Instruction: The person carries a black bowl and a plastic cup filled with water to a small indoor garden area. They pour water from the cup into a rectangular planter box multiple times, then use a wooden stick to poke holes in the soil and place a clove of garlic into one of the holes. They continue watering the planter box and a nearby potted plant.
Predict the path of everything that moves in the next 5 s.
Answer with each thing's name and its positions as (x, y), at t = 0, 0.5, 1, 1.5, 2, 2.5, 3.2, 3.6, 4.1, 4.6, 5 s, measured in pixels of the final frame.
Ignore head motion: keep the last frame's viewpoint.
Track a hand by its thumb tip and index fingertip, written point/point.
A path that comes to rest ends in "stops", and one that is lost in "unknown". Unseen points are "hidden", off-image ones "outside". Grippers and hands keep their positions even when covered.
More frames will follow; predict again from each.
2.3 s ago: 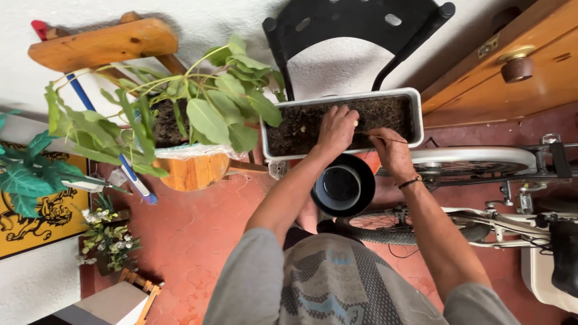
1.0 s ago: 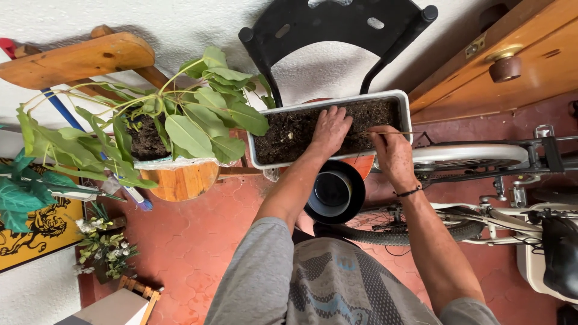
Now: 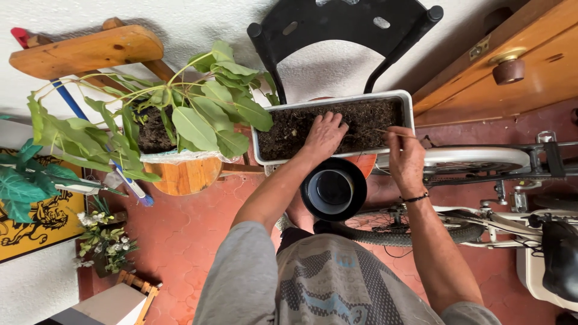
thin wooden stick: (405, 136) (383, 145) (406, 132) (419, 125) (396, 119) (401, 124) (397, 140) (407, 135) (413, 140) (405, 128) (416, 141)
left hand: (339, 135)/(343, 129) (356, 158)/(348, 142) (357, 152)/(345, 135) (310, 182)/(304, 177) (287, 192)/(283, 189) (274, 199)/(270, 195) (265, 203)/(263, 200) (261, 207)/(260, 203) (260, 209)/(258, 206) (266, 207)/(265, 204) (266, 206)/(265, 203)
right hand: (390, 134)/(387, 129) (361, 139)/(361, 134) (398, 130)/(395, 131) (397, 121)/(396, 121) (390, 115)/(389, 116) (392, 119)/(389, 120) (389, 131)/(387, 130) (395, 130)/(393, 130) (400, 133)/(399, 133) (394, 122)/(391, 122) (404, 132)/(401, 132)

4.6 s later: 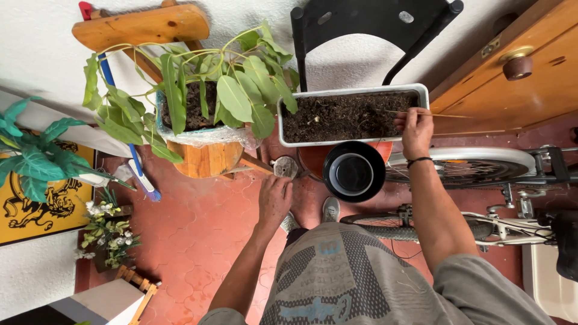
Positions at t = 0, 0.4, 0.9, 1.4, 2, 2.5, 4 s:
thin wooden stick: (426, 114) (436, 127) (439, 136) (427, 131) (323, 180) (274, 185) (276, 194)
translucent plastic cup: (350, 174) (350, 174) (350, 174) (350, 174) (350, 174) (351, 174) (345, 108)
left hand: (291, 183)/(290, 180) (291, 183)/(291, 179) (297, 179)/(297, 175) (295, 182)/(294, 178) (316, 155)/(331, 153) (283, 173)/(287, 178) (278, 197)/(279, 198)
right hand: (416, 108)/(412, 109) (425, 117)/(421, 119) (426, 126)/(423, 127) (418, 124)/(416, 125) (323, 180)/(316, 170) (374, 187)/(368, 180) (349, 129)/(360, 113)

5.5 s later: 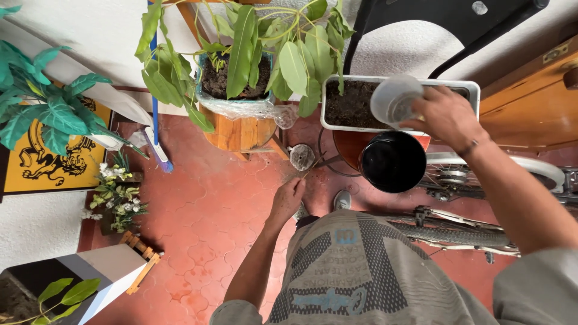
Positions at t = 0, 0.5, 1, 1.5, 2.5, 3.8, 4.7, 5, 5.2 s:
thin wooden stick: (302, 178) (313, 174) (310, 177) (309, 176) (314, 176) (312, 177) (315, 177) stops
translucent plastic cup: (397, 101) (405, 160) (387, 167) (388, 159) (453, 107) (432, 102) (490, 110) (486, 110) (497, 104)
left hand: (304, 182)/(304, 185) (312, 178)/(316, 177) (310, 181)/(313, 180) (309, 180)/(312, 179) (312, 183)/(314, 185) (310, 183)/(313, 182) (313, 182)/(316, 185) stops
right hand: (401, 126)/(415, 111) (403, 169)/(416, 164) (375, 166)/(387, 154) (389, 171)/(402, 164) (439, 121)/(460, 115) (418, 120)/(438, 112) (476, 124)/(498, 120) (468, 125)/(490, 119) (467, 119)/(494, 112)

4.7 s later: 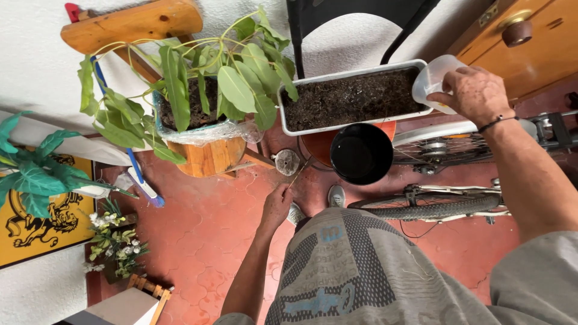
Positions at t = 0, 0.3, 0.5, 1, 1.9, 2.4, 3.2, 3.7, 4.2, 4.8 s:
thin wooden stick: (290, 185) (292, 184) (292, 185) (291, 186) (289, 187) (284, 135) (289, 130) (218, 194) (199, 185) (216, 173)
translucent plastic cup: (438, 84) (434, 84) (443, 77) (444, 63) (407, 73) (445, 101) (420, 98) (402, 110) (391, 158) (352, 153)
left hand: (289, 190)/(293, 193) (290, 190)/(294, 195) (290, 191)/(293, 196) (289, 192)/(292, 197) (288, 193)/(291, 195) (285, 134)/(292, 140) (290, 133)/(294, 137) (233, 179)/(230, 171) (218, 172)/(219, 171) (213, 177)/(217, 175)
right hand: (428, 100)/(449, 92) (421, 103)/(441, 92) (419, 97)/(443, 85) (413, 81)/(433, 68) (391, 100)/(412, 89) (442, 128)/(453, 124) (428, 120)/(440, 116) (416, 135)/(427, 128) (388, 181)/(398, 178) (348, 162)/(355, 155)

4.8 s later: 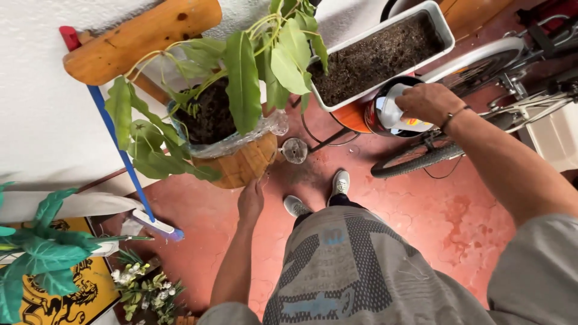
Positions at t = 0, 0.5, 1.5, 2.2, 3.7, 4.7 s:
thin wooden stick: (259, 179) (259, 201) (270, 188) (262, 192) (236, 213) (242, 206)
translucent plastic cup: (404, 110) (397, 119) (421, 107) (336, 118) (213, 107) (256, 130)
left hand: (258, 183)/(260, 180) (260, 205)/(261, 207) (269, 193)/(270, 190) (263, 195)/(266, 201) (236, 219)/(238, 227) (244, 210)/(245, 210)
right hand: (403, 120)/(407, 111) (380, 112)/(385, 104) (430, 122)/(442, 117) (350, 137)/(356, 124) (196, 105)/(208, 92) (264, 138)/(267, 127)

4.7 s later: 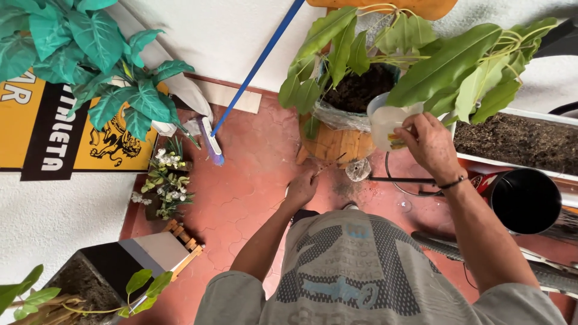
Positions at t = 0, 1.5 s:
right hand: (395, 132)/(406, 126) (406, 128)/(417, 122)

